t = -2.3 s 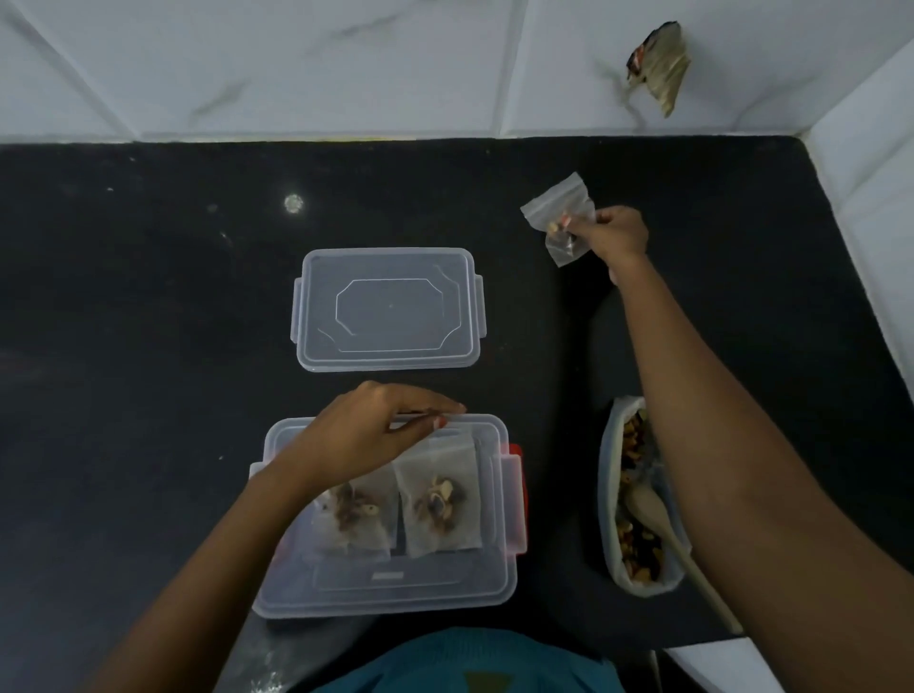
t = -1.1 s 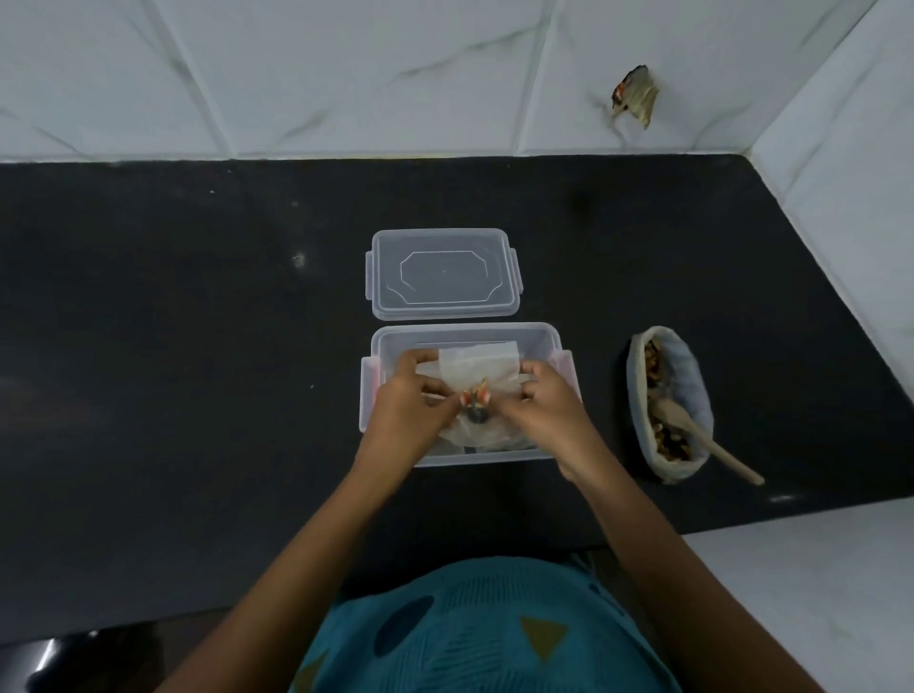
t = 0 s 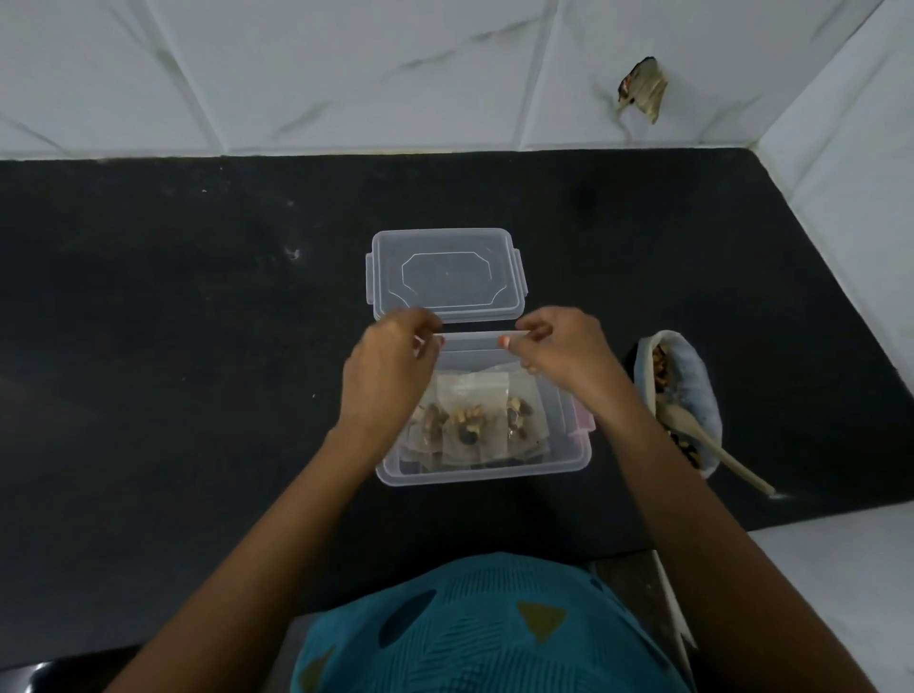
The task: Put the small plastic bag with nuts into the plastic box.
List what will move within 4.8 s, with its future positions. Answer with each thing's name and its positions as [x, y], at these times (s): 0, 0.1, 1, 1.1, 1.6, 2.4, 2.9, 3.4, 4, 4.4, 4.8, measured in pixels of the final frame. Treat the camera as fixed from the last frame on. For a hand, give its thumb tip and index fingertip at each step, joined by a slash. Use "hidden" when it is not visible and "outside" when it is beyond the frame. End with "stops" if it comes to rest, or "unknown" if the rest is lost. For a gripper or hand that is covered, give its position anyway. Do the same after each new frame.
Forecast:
clear plastic lid: [446, 273] [446, 273] [450, 261] [457, 251] [480, 332] [481, 402] [480, 401] [482, 405] [484, 407] [480, 398] [482, 399]
left hand: [437, 330]/[438, 313] [413, 292]/[411, 276] [380, 264]/[367, 249] [382, 249]/[368, 235] [378, 330]/[363, 306] [390, 401]/[350, 367] [385, 366]/[378, 359] [383, 419]/[373, 407] [424, 408]/[392, 342] [483, 392]/[455, 330] [535, 396]/[509, 331]
right hand: [497, 335]/[509, 320] [500, 300]/[505, 299] [519, 256]/[527, 248] [529, 245]/[536, 235] [575, 326]/[579, 321] [568, 386]/[589, 360] [556, 353]/[562, 342] [576, 416]/[579, 394] [542, 380]/[565, 332] [506, 384]/[531, 326] [564, 386]/[551, 390]

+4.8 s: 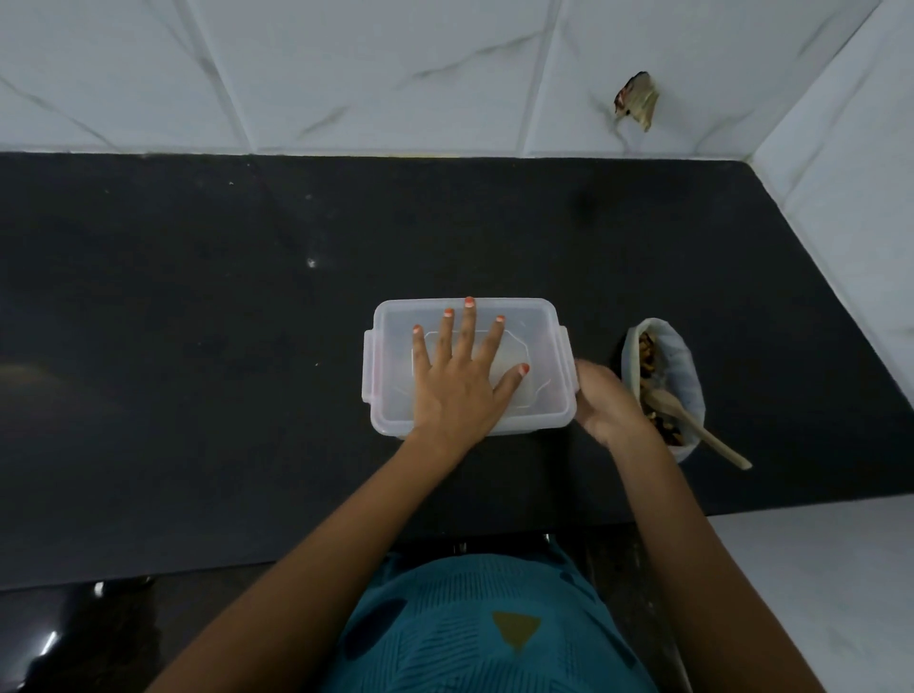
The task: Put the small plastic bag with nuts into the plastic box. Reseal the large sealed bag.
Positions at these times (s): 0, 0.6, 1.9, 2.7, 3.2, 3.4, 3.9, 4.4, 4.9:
clear plastic lid: [470, 366] [471, 366] [471, 365] [469, 366] [467, 324] [464, 254] [445, 188] stops
clear plastic box with red latches: [470, 374] [470, 374] [470, 374] [470, 375] [468, 336] [464, 269] [446, 206] stops
left hand: [519, 363]/[498, 304] [520, 366]/[498, 303] [369, 350]/[376, 344] [400, 355]/[364, 320] [391, 310]/[356, 274] [390, 238]/[360, 208] [383, 175]/[361, 158] [387, 167]/[361, 156] [553, 273]/[556, 258]
right hand: [549, 360]/[537, 364] [548, 349]/[551, 339] [414, 349]/[441, 288] [514, 335]/[527, 296] [536, 307]/[562, 266] [535, 239]/[556, 202] [505, 173]/[518, 148] [517, 176]/[535, 146] [644, 291]/[633, 280]

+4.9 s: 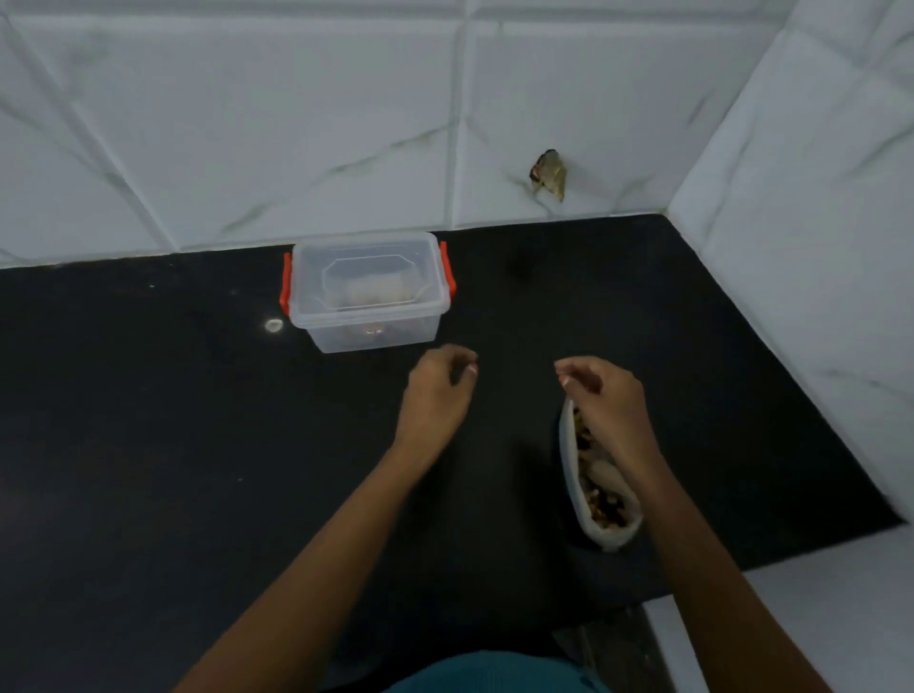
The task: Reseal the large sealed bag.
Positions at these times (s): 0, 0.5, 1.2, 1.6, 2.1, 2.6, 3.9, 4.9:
wooden spoon: [611, 481] [636, 495] [645, 457] [572, 332] [495, 292] stops
large zip bag of nuts: [600, 479] [591, 467] [587, 470] [592, 477] [589, 499] [592, 484] [591, 457] [573, 446]
left hand: [471, 366]/[474, 348] [585, 455]/[578, 413] [564, 458]/[568, 422] [563, 459]/[567, 426] [563, 454]/[567, 423] [566, 456]/[574, 421] [549, 407]/[543, 404] [516, 430]/[519, 423]
right hand: [563, 374]/[551, 363] [634, 501]/[636, 480] [652, 473]/[641, 477] [577, 347]/[572, 349] [497, 304]/[500, 312] [519, 298]/[518, 311] [666, 469]/[662, 468] [648, 462]/[656, 449]

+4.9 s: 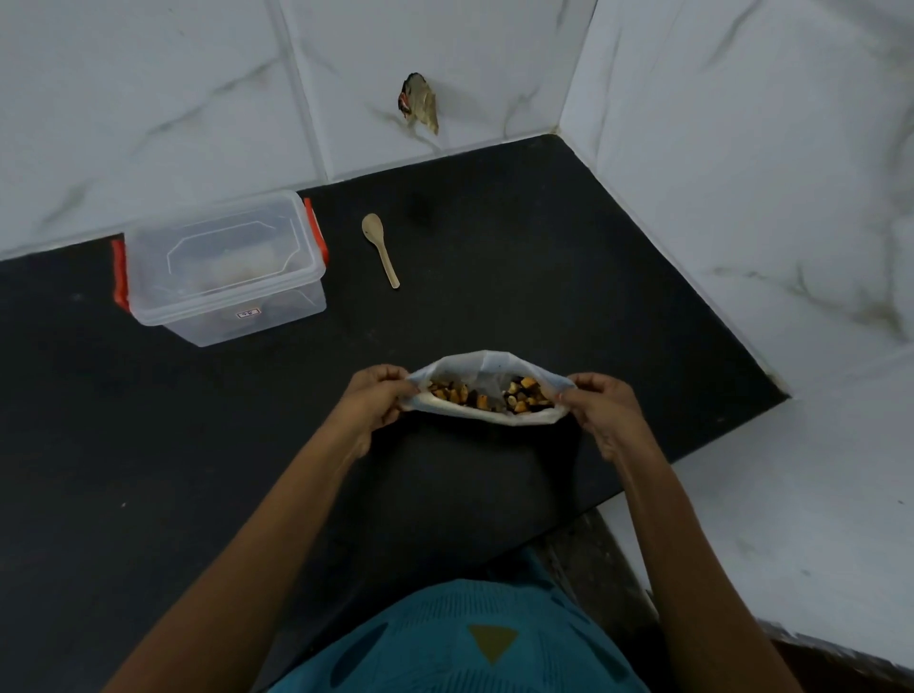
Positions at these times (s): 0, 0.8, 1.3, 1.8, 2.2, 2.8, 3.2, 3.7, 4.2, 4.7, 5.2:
large zip bag of nuts: [488, 390] [493, 396] [493, 402] [492, 400] [499, 391] [509, 376] [506, 380] stops
left hand: [417, 389]/[419, 381] [419, 368]/[414, 370] [421, 379]/[420, 396] [439, 380]/[436, 392] [444, 378]/[445, 374] [420, 346]/[429, 343] [424, 346]/[430, 350] [419, 344]/[426, 351] [446, 368]/[455, 369] [437, 359]/[453, 362] [445, 363]/[452, 361]
right hand: [552, 393]/[556, 379] [574, 376]/[564, 376] [559, 390]/[556, 394] [566, 375]/[545, 386] [565, 379]/[555, 379] [592, 368]/[597, 360] [584, 384]/[568, 368] [588, 373]/[580, 371] [578, 378]/[565, 377] [590, 364]/[575, 369] [577, 378]/[565, 377]

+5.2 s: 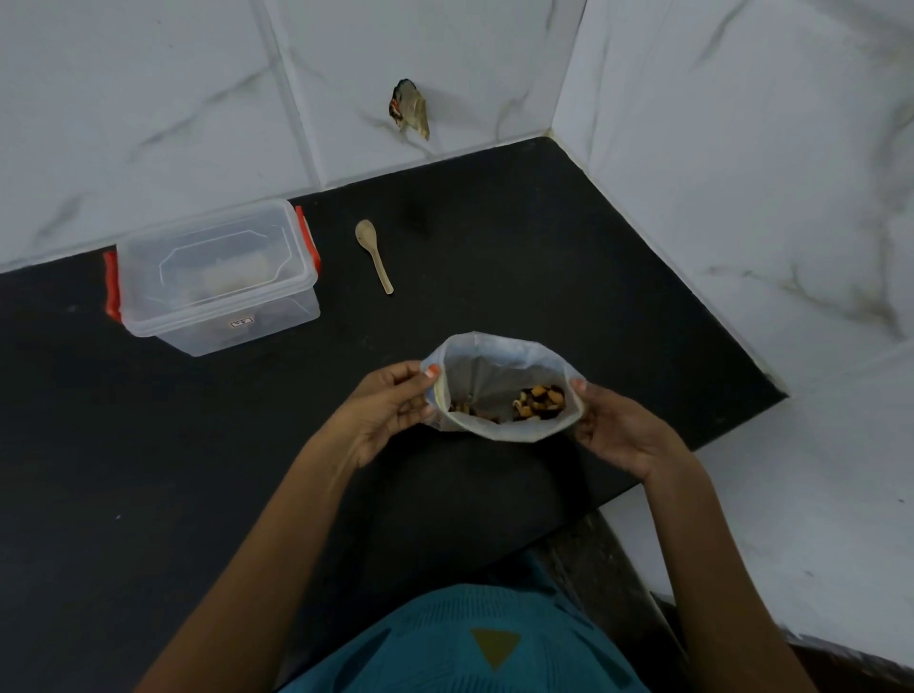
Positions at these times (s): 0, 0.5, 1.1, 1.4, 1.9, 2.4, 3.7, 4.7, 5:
left hand: [437, 370]/[445, 367] [422, 365]/[428, 354] [419, 345]/[427, 335] [414, 341]/[416, 345] [415, 340]/[417, 347] [452, 364]/[466, 368] [425, 321]/[433, 320] [418, 336]/[421, 352] [446, 370]/[456, 366]
right hand: [570, 382]/[558, 381] [583, 390]/[594, 374] [614, 366]/[600, 360] [597, 377]/[581, 373] [609, 369]/[605, 368] [583, 377]/[564, 377] [609, 370]/[599, 360] [606, 366]/[597, 370] [594, 370]/[583, 369]

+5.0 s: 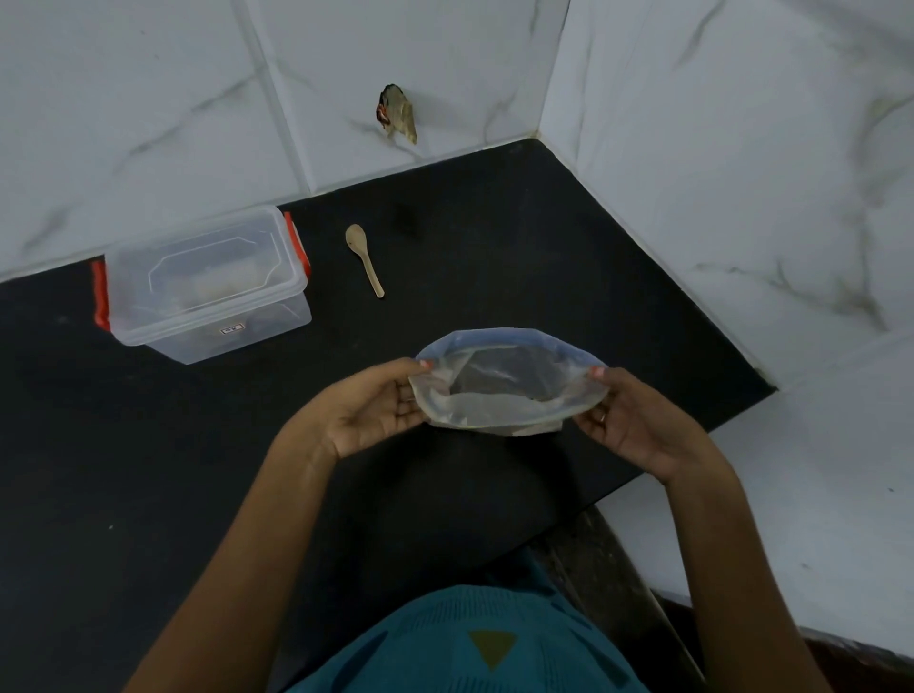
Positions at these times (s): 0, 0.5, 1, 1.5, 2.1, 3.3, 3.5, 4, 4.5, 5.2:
large zip bag of nuts: [506, 383] [505, 386] [495, 394] [512, 375] [511, 370] [501, 356] stops
left hand: [435, 371]/[446, 367] [437, 356]/[451, 353] [418, 361]/[439, 346] [416, 328]/[424, 327] [426, 354]/[437, 322] [403, 306]/[391, 264] [536, 314]/[533, 257] [595, 305]/[597, 298] [609, 311]/[603, 303] [582, 308]/[581, 292]
right hand: [582, 368]/[573, 367] [606, 349]/[577, 358] [589, 392]/[579, 376] [620, 359]/[601, 357] [624, 353]/[621, 338] [621, 319]/[615, 305] [618, 321]/[618, 314] [620, 331]/[625, 308] [617, 332]/[623, 315] [617, 330]/[613, 314]

